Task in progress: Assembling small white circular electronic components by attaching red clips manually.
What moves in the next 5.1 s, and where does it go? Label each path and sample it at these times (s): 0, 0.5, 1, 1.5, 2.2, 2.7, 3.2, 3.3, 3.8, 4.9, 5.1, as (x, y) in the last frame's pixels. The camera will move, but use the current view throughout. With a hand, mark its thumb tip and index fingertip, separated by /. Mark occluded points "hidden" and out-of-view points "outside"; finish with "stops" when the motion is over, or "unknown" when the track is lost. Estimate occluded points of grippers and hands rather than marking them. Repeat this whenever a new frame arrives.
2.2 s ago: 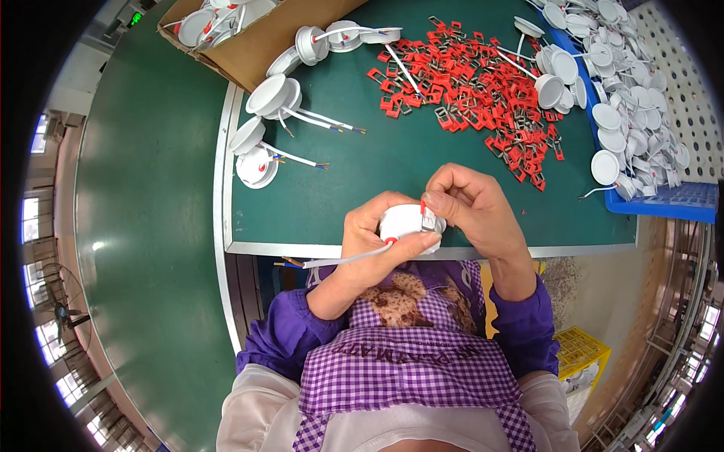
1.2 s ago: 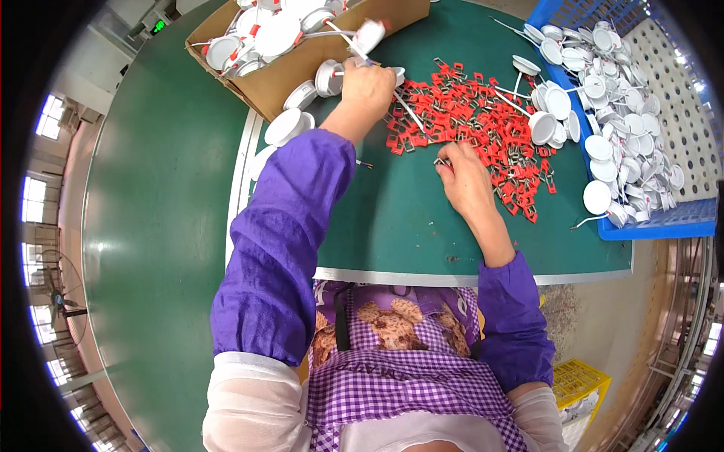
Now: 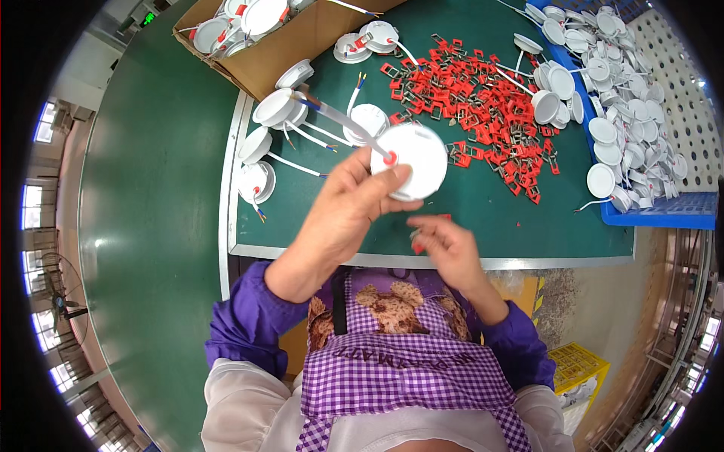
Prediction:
white round downlight with cable: (409, 162) (412, 201) (418, 202) (420, 199) (389, 217) (398, 222) (370, 207) (382, 212) (398, 208) (388, 230) (372, 231)
red spring clip: (417, 242) (446, 179) (438, 188) (439, 188) (416, 210) (422, 205) hidden hidden hidden hidden hidden
red spring clip: hidden (442, 177) (442, 177) (442, 177) (442, 177) (442, 177) (443, 180) (441, 181) (411, 200) (404, 221) (386, 214)
left hand: (399, 163)/(409, 153) (420, 210)/(418, 186) (432, 209)/(425, 190) (435, 208)/(426, 193) (421, 235)/(410, 216) (410, 226)/(403, 197) (376, 202)/(375, 181) (378, 198)/(385, 189) (414, 217)/(404, 193) (413, 239)/(401, 223) (395, 228)/(385, 220)
right hand: (421, 235)/(418, 224) (456, 183)/(454, 174) (447, 207)/(449, 192) (444, 208)/(445, 194) (427, 232)/(428, 209) (451, 196)/(454, 183) (444, 193)/(448, 186) (445, 192)/(448, 184) (433, 211)/(431, 201) (422, 238)/(414, 227) (422, 215)/(416, 201)

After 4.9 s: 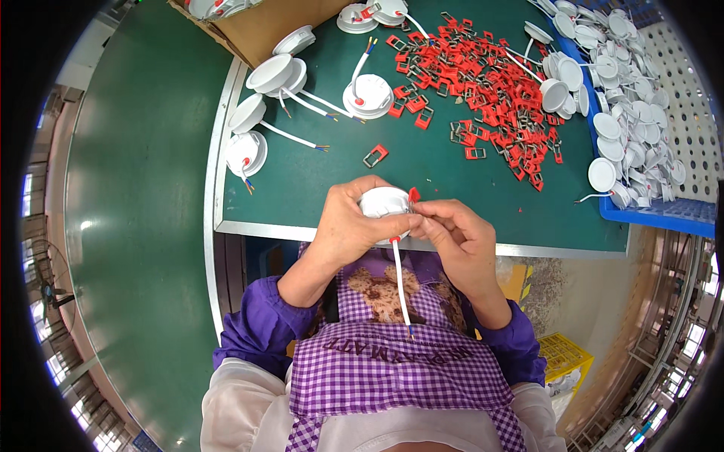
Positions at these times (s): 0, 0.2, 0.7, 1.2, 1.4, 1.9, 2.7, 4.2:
white round downlight with cable: (386, 209) (368, 210) outside hidden hidden hidden hidden hidden
white round downlight with cable: (368, 96) (368, 96) (368, 96) (368, 96) (368, 96) (368, 96) (368, 96) (401, 159)
red spring clip: (413, 200) (391, 190) (317, 19) hidden hidden hidden hidden hidden
red spring clip: (374, 156) (374, 156) (384, 158) (381, 156) (374, 164) (380, 158) (391, 142) (455, 143)
left hand: (416, 220)/(403, 202) (396, 207)/(385, 199) outside (413, 5)/outside (416, 34)/(415, 30) (410, 34)/(409, 30) (344, 53)/(337, 52) (406, 160)/(394, 150)
right hand: (426, 220)/(418, 207) (426, 194)/(419, 179) (390, 164)/(392, 151) (390, 164)/(395, 157) (384, 169)/(388, 164) (385, 165)/(390, 161) (396, 155)/(398, 145) (464, 146)/(463, 144)

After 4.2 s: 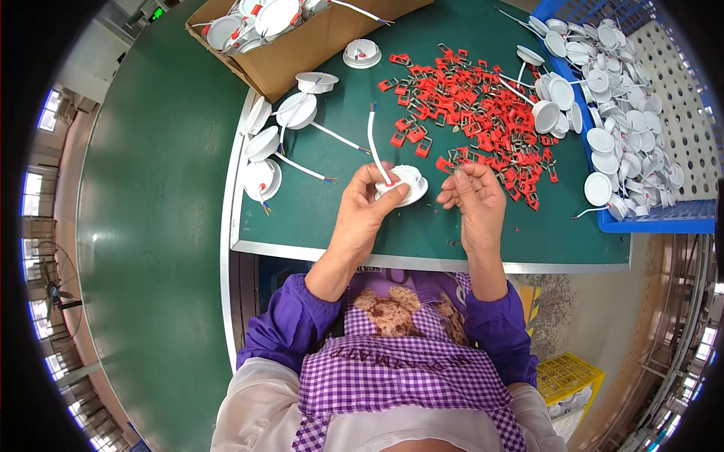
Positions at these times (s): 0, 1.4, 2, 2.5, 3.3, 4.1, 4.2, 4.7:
white round downlight with cable: (402, 185) (409, 189) (406, 203) (400, 222) (390, 202) (409, 211) (412, 219) (402, 194)
red spring clip: (449, 168) (430, 182) (431, 194) (418, 216) hidden (381, 206) (388, 216) hidden
red spring clip: hidden hidden hidden hidden (431, 146) (430, 171) (426, 172) (431, 185)
left hand: (406, 186)/(396, 177) (425, 192)/(407, 173) (422, 215)/(409, 192) (428, 240)/(415, 215) (385, 193)/(386, 167) (419, 211)/(405, 186) (424, 217)/(413, 199) (411, 196)/(402, 184)
right hand: (459, 171)/(459, 170) (440, 199)/(440, 187) (435, 208)/(440, 190) (428, 224)/(430, 204) (428, 150)/(440, 142) (432, 174)/(433, 170) (429, 175)/(430, 172) (435, 200)/(439, 189)

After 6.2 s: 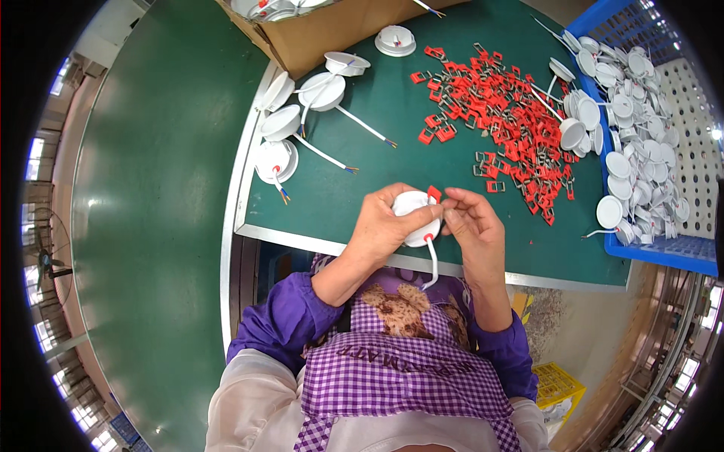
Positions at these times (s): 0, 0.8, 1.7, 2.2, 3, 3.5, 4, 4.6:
white round downlight with cable: (396, 41) (396, 41) (431, 134) (438, 165) (446, 192) (444, 188) (445, 190) (433, 223)
red spring clip: hidden hidden (470, 149) (458, 162) (461, 171) (465, 182) (467, 184) (446, 204)
left hand: (438, 209)/(430, 204) (406, 70)/(385, 53) (420, 117)/(432, 119) (431, 180)/(428, 130) (439, 196)/(432, 154) (448, 194)/(439, 174) (449, 202)/(443, 180) (459, 229)/(444, 211)
right hand: (448, 213)/(449, 191) (429, 129)/(436, 97) (469, 157)/(474, 154) (460, 175)/(464, 164) (470, 182)/(471, 173) (469, 197)/(474, 188) (467, 200)/(473, 189) (455, 216)/(455, 192)

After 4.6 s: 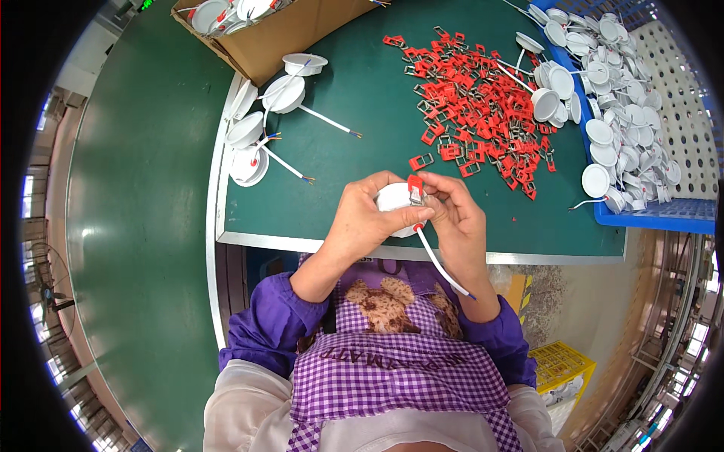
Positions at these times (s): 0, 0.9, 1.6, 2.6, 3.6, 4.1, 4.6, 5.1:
white round downlight with cable: (399, 208) (390, 180) (401, 190) (407, 198) (398, 213) (402, 178) hidden hidden
white round downlight with cable: (304, 64) (304, 64) (304, 64) (304, 64) (304, 64) (304, 64) (318, 62) (377, 57)
red spring clip: (421, 162) (425, 165) (438, 176) (429, 188) (422, 201) hidden hidden hidden
left hand: (431, 212)/(415, 196) (378, 168)/(381, 159) (400, 188)/(398, 183) (422, 206)/(414, 187) (428, 222)/(415, 206) (414, 142)/(412, 152) (317, 60)/(321, 33) (381, 65)/(367, 54)
right hand: (426, 200)/(423, 175) (435, 171)/(436, 160) (446, 181)/(444, 167) (439, 205)/(437, 195) (428, 216)/(428, 193) (471, 172)/(477, 155) (461, 155)/(470, 137) (465, 162)/(471, 158)

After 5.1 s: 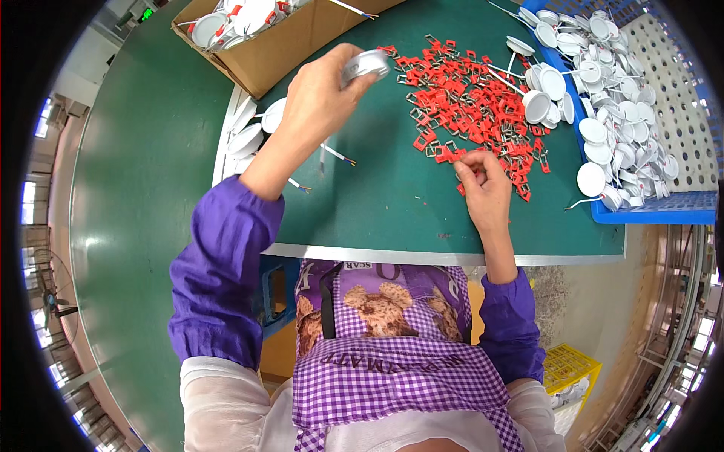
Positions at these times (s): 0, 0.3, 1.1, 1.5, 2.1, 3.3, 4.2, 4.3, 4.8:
white round downlight with cable: (364, 68) (402, 150) (405, 174) (404, 172) (404, 174) (391, 208) (414, 214) (414, 214) (409, 204)
red spring clip: (459, 157) (459, 169) (431, 170) (432, 167) (430, 168) (387, 178) (383, 215) stops
red spring clip: hidden hidden hidden hidden hidden (468, 179) (463, 200) (452, 198) (442, 198)
left hand: (368, 75)/(354, 65) (397, 143)/(393, 142) (411, 186)/(404, 168) (413, 183)/(405, 166) (410, 184)/(403, 167) (379, 178)/(384, 169) (413, 212)/(414, 196) (416, 214)/(415, 197) (420, 211)/(408, 197)
right hand: (456, 166)/(463, 161) (463, 162)/(466, 160) (432, 183)/(433, 178) (438, 183)/(438, 176) (433, 183)/(432, 175) (468, 189)/(476, 178) (469, 196)/(468, 191) (466, 197)/(466, 188) (449, 208)/(450, 200)

